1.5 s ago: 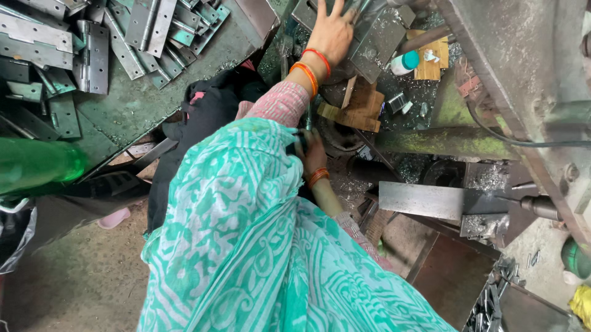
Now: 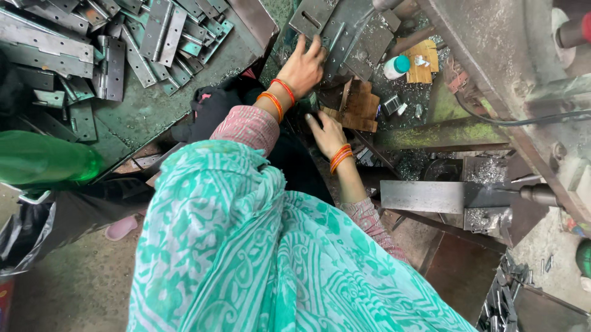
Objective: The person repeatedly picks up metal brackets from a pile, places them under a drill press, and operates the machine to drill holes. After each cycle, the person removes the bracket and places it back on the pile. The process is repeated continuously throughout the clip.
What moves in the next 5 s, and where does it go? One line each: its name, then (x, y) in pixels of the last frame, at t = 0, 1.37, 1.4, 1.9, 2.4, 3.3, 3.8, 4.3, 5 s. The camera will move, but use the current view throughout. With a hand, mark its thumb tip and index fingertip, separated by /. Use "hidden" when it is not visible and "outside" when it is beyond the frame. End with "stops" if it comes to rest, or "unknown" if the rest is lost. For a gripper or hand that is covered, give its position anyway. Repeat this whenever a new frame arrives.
steel hinge: (334, 44) (344, 34) (346, 33) (342, 29) (346, 23) (344, 21) hidden hidden hidden
steel hinge: (163, 31) (163, 31) (163, 31) (163, 31) (163, 31) (163, 31) (163, 31) (139, 36) (326, 44)
bent metal drill lever with black knob: (312, 106) (312, 114) (311, 118) (312, 111) (312, 110) (302, 130) (298, 109) (292, 106) (306, 107)
left hand: (314, 75)/(314, 65) (321, 63)/(341, 39) (321, 63)/(341, 39) (328, 51)/(334, 33) (331, 47)/(331, 40) (330, 41)/(331, 36) (268, 25)/(263, 19) (154, 67)/(149, 50) (312, 94)/(329, 60)
right hand: (309, 116)/(317, 112) (306, 139)/(312, 122) (304, 142)/(308, 125) (312, 130)/(315, 119) (309, 131)/(310, 122) (294, 147)/(297, 137) (304, 134)/(304, 122) (295, 128)/(295, 119) (304, 125)/(307, 113)

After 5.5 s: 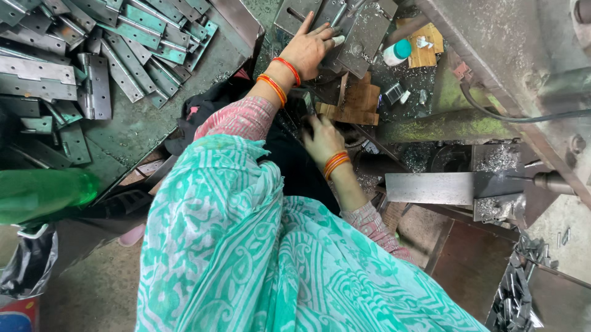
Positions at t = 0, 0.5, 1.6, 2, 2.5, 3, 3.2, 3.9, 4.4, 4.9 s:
steel hinge: (334, 22) (334, 21) (333, 25) (332, 22) (336, 24) (336, 14) (344, 3) (323, 43) (363, 52) (335, 32)
bent metal drill lever with black knob: (308, 105) (308, 103) (300, 124) (300, 116) (299, 125) (299, 132) (303, 126) (303, 103) (312, 112) (312, 112)
left hand: (313, 67)/(340, 37) (326, 48)/(323, 28) (320, 49)/(324, 32) (321, 44)/(322, 37) (323, 40)/(326, 25) (327, 27)/(328, 24) (328, 26)/(329, 21) (309, 72)/(313, 54) (332, 49)/(333, 32) (322, 64)/(324, 39)
right hand: (305, 134)/(307, 122) (311, 130)/(314, 117) (293, 147)/(292, 138) (307, 134)/(309, 123) (300, 138)/(298, 128) (292, 150)/(294, 139) (298, 139)/(299, 131) (310, 115)/(312, 103) (368, 76)/(379, 69) (324, 103)/(329, 84)

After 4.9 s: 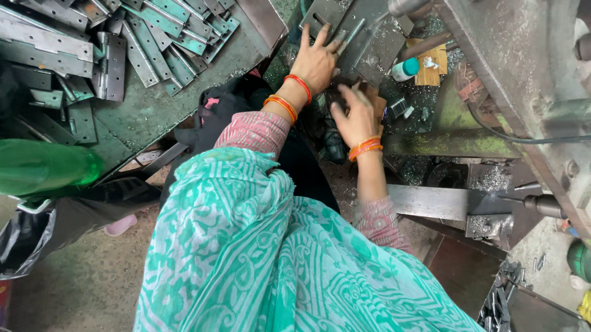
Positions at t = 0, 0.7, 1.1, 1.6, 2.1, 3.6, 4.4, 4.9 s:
steel hinge: (349, 40) (344, 29) (346, 26) (350, 39) (351, 31) hidden hidden hidden
bent metal drill lever with black knob: (325, 116) (315, 110) (311, 114) (310, 130) (311, 121) (297, 110) (289, 111) (303, 108)
left hand: (334, 70)/(338, 45) (331, 49)/(338, 32) (328, 45)/(334, 32) (329, 63)/(333, 44) (335, 53)/(336, 44) unknown
right hand: (333, 108)/(339, 90) (315, 132)/(317, 123) (308, 135)/(307, 125) (299, 148)/(300, 136) (311, 135)/(308, 127) (313, 126)/(311, 116) (306, 126)/(302, 118) (308, 128)/(305, 119)

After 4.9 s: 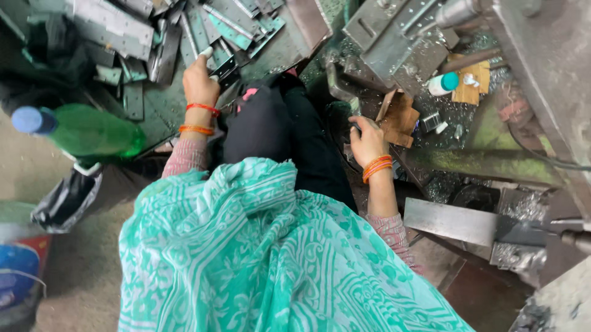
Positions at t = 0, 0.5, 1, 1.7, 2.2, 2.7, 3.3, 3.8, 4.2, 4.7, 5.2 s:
steel hinge: (220, 63) (367, 42) (393, 62) (404, 39) (404, 29) (408, 26) (406, 22) (415, 23) (414, 14) (415, 13) (418, 5)
bent metal drill lever with black knob: (355, 107) (364, 109) (374, 108) (355, 120) (354, 118) (362, 106) (357, 103) (353, 112) (349, 113) stops
left hand: (213, 77)/(210, 50) (353, 42)/(363, 19) (376, 90)/(393, 54) (389, 67)/(399, 41) (387, 57)/(390, 40) (386, 52)/(397, 33) (384, 47)/(395, 30) (389, 47)/(403, 27) (393, 35)/(401, 18) (392, 34)/(405, 13) (395, 32)/(405, 13)
right hand: (353, 128)/(351, 119) (351, 138)/(352, 127) (356, 133)/(359, 122) (336, 148)/(339, 136) (343, 141)/(346, 129) (352, 133)/(355, 123) (353, 131)/(357, 119) (345, 133)/(345, 125) (339, 134)/(338, 126) (337, 138)/(339, 128) (340, 132)/(341, 123)

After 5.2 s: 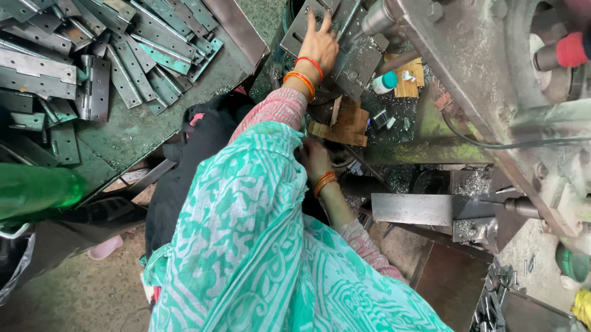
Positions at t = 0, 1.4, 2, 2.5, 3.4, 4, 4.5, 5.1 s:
steel hinge: (346, 23) (342, 71) (335, 51) (343, 57) (336, 55) (345, 46) (343, 44) (338, 36)
bent metal drill lever with black knob: (304, 129) (315, 121) (311, 116) (315, 124) (307, 133) (309, 131) (313, 118) (304, 130)
left hand: (332, 48)/(337, 31) (323, 53)/(319, 30) (321, 81)/(330, 55) (329, 79)/(330, 64) (323, 76)/(324, 62) (332, 66)/(332, 57) (331, 63)/(331, 51) (329, 54)/(333, 36)
right hand: (301, 147)/(300, 139) (353, 98)/(359, 87) (308, 143)/(316, 127) (307, 151)/(311, 140) (302, 158)/(300, 147) (304, 154)/(303, 145) (310, 147)/(310, 136) (299, 151)/(300, 142)

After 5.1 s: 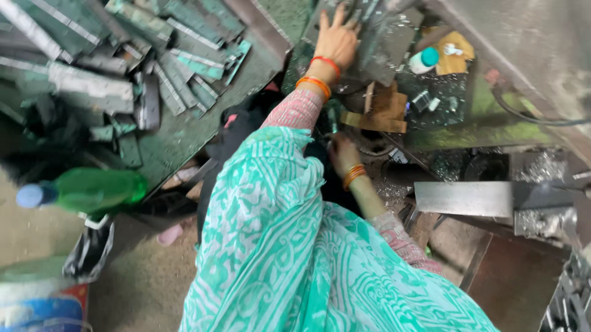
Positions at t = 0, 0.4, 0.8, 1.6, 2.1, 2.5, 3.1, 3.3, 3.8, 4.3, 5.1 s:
steel hinge: (362, 17) (214, 44) hidden hidden hidden hidden hidden hidden hidden hidden hidden
steel hinge: (199, 64) (199, 64) (194, 67) (351, 42) (348, 33) (353, 34) (355, 28) (358, 35) (360, 24) stops
bent metal drill lever with black knob: (332, 120) (324, 114) (322, 111) (338, 102) (335, 103) (332, 104) (326, 118) (332, 118) (326, 123) (322, 130) (322, 129)
left hand: (354, 37)/(357, 18) (228, 61)/(225, 54) (212, 91)/(208, 85) (338, 73)/(347, 59) (335, 78)/(352, 61) (333, 74)/(347, 59) (340, 76)/(349, 58) (341, 62)/(339, 44) (339, 54)/(339, 43) (344, 45)/(343, 42) (338, 47)/(345, 33)
right hand: (329, 142)/(329, 133) (331, 132)/(328, 125) (330, 130)/(326, 123) (339, 123)/(338, 114) (336, 123)/(337, 115) (334, 127)/(334, 118) (321, 145)/(321, 134) (327, 140)/(328, 127) (318, 148)/(317, 139) (320, 146)/(320, 136) (318, 147)/(315, 139)

